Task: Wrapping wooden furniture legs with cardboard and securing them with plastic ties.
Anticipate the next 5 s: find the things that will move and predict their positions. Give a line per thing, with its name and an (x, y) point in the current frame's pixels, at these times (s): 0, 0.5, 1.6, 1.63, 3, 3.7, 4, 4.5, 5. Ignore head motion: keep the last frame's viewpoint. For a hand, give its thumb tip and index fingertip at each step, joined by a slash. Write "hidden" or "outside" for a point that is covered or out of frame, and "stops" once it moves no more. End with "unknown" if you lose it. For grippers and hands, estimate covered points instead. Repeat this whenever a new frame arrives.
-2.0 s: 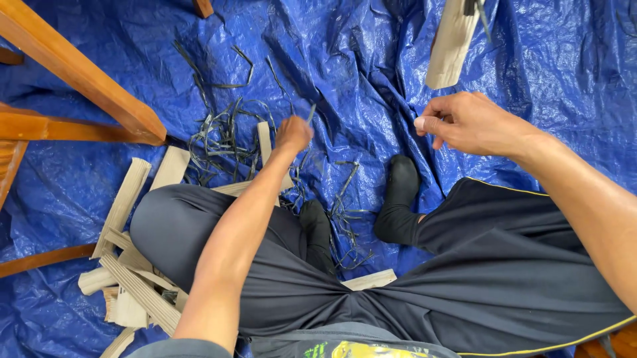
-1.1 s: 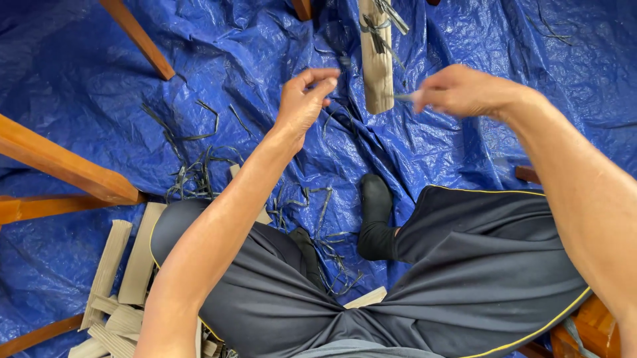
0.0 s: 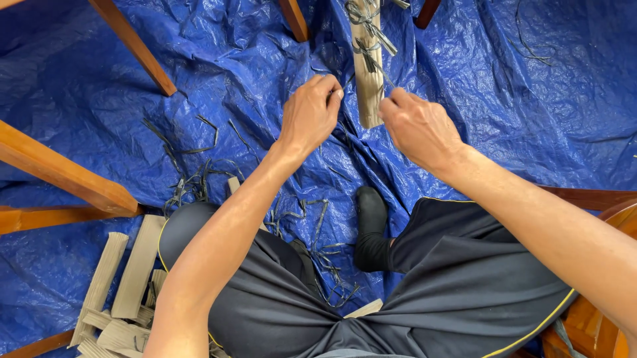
dark grey plastic tie: (382, 87) (356, 84) (369, 84) (370, 85) (369, 83) (373, 84) (372, 86) (377, 88) (382, 87)
left hand: (341, 90)/(337, 93) (362, 107)/(358, 107) (342, 78)/(351, 85) (337, 77)/(346, 84) (362, 90)/(354, 82) (362, 84)/(366, 92) (362, 87)/(365, 91) (366, 92)/(368, 95) (372, 95)/(371, 84)
right hand: (386, 115)/(391, 116) (367, 86)/(370, 73) (389, 86)/(397, 85) (393, 84)/(402, 83) (380, 88)/(386, 89) (366, 103)/(362, 108) (366, 103)/(363, 113) (374, 93)/(374, 100) (384, 86)/(374, 97)

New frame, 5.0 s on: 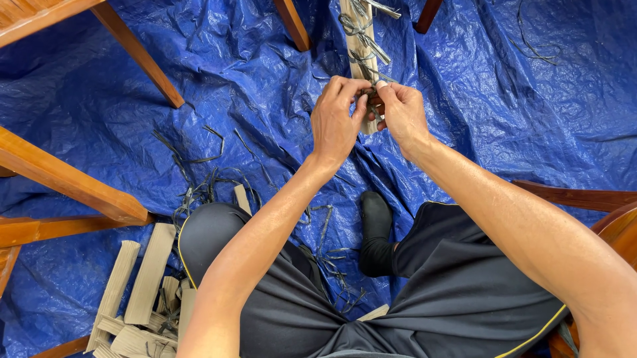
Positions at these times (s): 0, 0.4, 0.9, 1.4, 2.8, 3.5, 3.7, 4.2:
dark grey plastic tie: (371, 89) (364, 89) (359, 102) stops
dark grey plastic tie: hidden hidden hidden hidden (392, 111) (380, 109) (381, 103) (374, 128)
left hand: (365, 97)/(363, 86) (347, 83)/(344, 81) (310, 126)/(310, 121) (333, 175)/(327, 159) (345, 120)/(354, 86) (342, 104)/(340, 106) (342, 107)/(342, 106) (354, 128)/(349, 129)
right hand: (377, 87)/(368, 99) (386, 85)/(377, 97) (381, 120)/(381, 141) (371, 190)/(378, 194) (399, 111)/(396, 112) (398, 117)/(402, 120) (402, 110)/(404, 113) (392, 127)/(382, 121)

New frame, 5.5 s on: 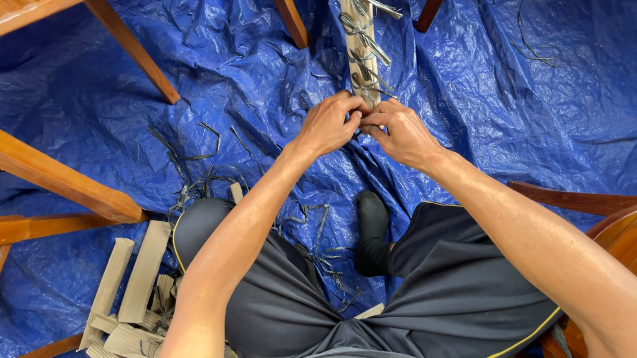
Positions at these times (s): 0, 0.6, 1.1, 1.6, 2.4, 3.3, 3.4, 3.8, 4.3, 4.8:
left hand: (361, 112)/(364, 111) (365, 112)/(368, 124) (346, 96)/(351, 104) (348, 107)/(352, 111) (357, 97)/(358, 94) (367, 115)/(364, 110) (368, 114)/(364, 110) (363, 108)/(369, 98) (368, 114)/(367, 108) (356, 104)/(351, 100)
right hand: (368, 133)/(361, 128) (375, 124)/(379, 120) (391, 113)/(399, 114) (378, 109)/(382, 105) (369, 110)/(371, 107) (373, 110)/(381, 107) (374, 109)/(381, 107) (374, 109)/(381, 109) (374, 114)/(381, 111) (379, 111)/(387, 110)

